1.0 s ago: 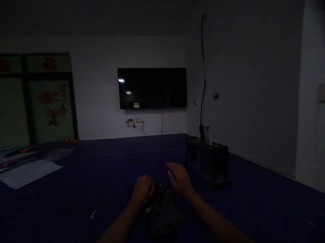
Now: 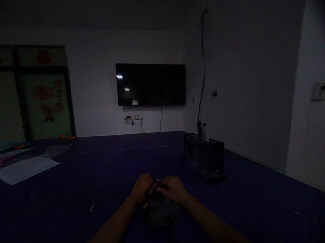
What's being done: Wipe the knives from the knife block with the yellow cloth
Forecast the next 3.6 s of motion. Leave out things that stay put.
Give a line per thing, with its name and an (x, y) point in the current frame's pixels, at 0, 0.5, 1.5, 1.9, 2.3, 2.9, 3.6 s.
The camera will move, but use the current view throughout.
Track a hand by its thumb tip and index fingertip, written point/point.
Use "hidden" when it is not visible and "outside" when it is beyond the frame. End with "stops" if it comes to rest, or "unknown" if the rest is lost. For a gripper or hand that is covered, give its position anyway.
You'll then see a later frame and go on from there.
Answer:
yellow and grey cloth: (162, 208) (211, 169) (227, 190) stops
left hand: (156, 184)/(153, 187) (155, 182)/(153, 185) (155, 184)/(156, 185) (162, 203)/(164, 203) (165, 204)/(166, 201) (165, 203)/(167, 200) (156, 198)/(164, 196)
right hand: (157, 189)/(161, 189) (197, 142)/(203, 149) (175, 155)/(175, 163) (151, 187)/(151, 195) (153, 186)/(156, 194) (154, 185)/(156, 194) (151, 179)/(151, 189)

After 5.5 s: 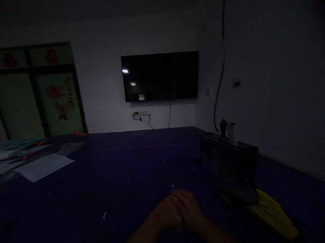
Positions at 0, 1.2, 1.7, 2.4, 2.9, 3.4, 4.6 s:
black knife block: (229, 161) (223, 160) (223, 161) (224, 161) (203, 153) (160, 166) (119, 165)
yellow and grey cloth: (259, 208) (259, 208) (259, 208) (259, 208) (259, 208) (259, 208) (224, 198)
steel cleaver: (232, 134) (232, 134) (232, 134) (232, 134) (210, 126) (174, 130) (127, 132)
right hand: (173, 198)/(170, 204) (230, 142)/(264, 146) (237, 143)/(263, 147) (239, 144)/(262, 147) (219, 134)/(230, 132) (186, 135)/(181, 132) (214, 178)/(216, 175)

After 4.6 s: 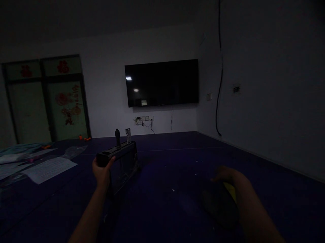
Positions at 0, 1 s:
right hand: (214, 182)/(215, 179) (222, 186)/(213, 179)

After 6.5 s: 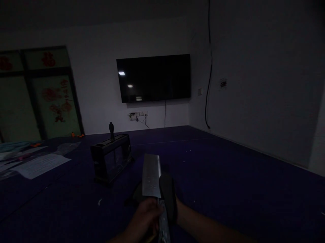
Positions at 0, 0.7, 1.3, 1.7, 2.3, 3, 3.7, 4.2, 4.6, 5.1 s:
yellow and grey cloth: hidden hidden (162, 193) (161, 194) (158, 189) (158, 192) (159, 186) (158, 189) (160, 182) (162, 181)
steel cleaver: (152, 182) (146, 174) (149, 174) (148, 176) (150, 175) (151, 175) (150, 176) (152, 173) (151, 177) (152, 178)
left hand: (162, 206)/(162, 210) (157, 200)/(155, 205) (159, 206)/(156, 206) (159, 207)/(154, 202) (162, 208)/(157, 204) (162, 208)/(160, 203) (162, 209)/(156, 203) (161, 208)/(157, 201) (162, 210)/(157, 204) (162, 213)/(157, 205)

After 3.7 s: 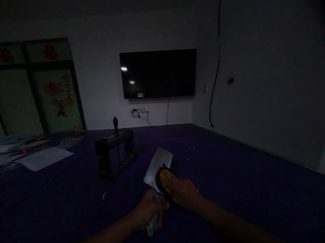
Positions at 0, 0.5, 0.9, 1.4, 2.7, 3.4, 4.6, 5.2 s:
yellow and grey cloth: (166, 182) (164, 185) (166, 178) (169, 177) (167, 178) (175, 169) (177, 167) (174, 171)
steel cleaver: (156, 172) (159, 168) (157, 172) (159, 173) (158, 172) (161, 177) stops
left hand: (170, 205)/(163, 199) (169, 204)/(163, 197) (169, 206)/(164, 199) (170, 208)/(164, 201) (168, 208)/(163, 200) (170, 213)/(165, 205) (171, 215)/(166, 208) (170, 213)/(166, 205)
right hand: (175, 192)/(160, 179) (172, 196)/(158, 184) (175, 188)/(161, 178) (177, 187)/(163, 175) (176, 186)/(162, 176) (181, 176)/(171, 162) (183, 175)/(176, 159) (181, 179)/(171, 164)

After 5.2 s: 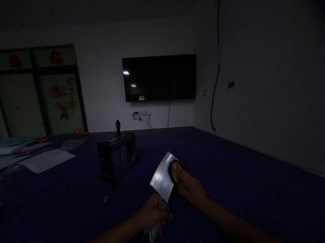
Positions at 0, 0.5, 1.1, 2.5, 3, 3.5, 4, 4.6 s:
yellow and grey cloth: (176, 174) (180, 171) (174, 177) (171, 182) (170, 187) (171, 187) (172, 181) (170, 183)
steel cleaver: (163, 180) (165, 180) (162, 180) (162, 180) (170, 171) (171, 171) (167, 175) (172, 171)
left hand: (172, 217)/(168, 209) (173, 219)/(168, 211) (173, 217)/(168, 209) (173, 221)/(169, 213) (172, 220)/(174, 212) (171, 222)/(172, 205) (173, 223)/(171, 214) (171, 223)/(171, 215)
right hand: (183, 183)/(173, 167) (185, 178)/(177, 163) (181, 187)/(169, 173) (176, 189)/(164, 179) (171, 212)/(159, 190) (176, 208)/(157, 192) (174, 189)/(163, 181) (172, 191)/(161, 182)

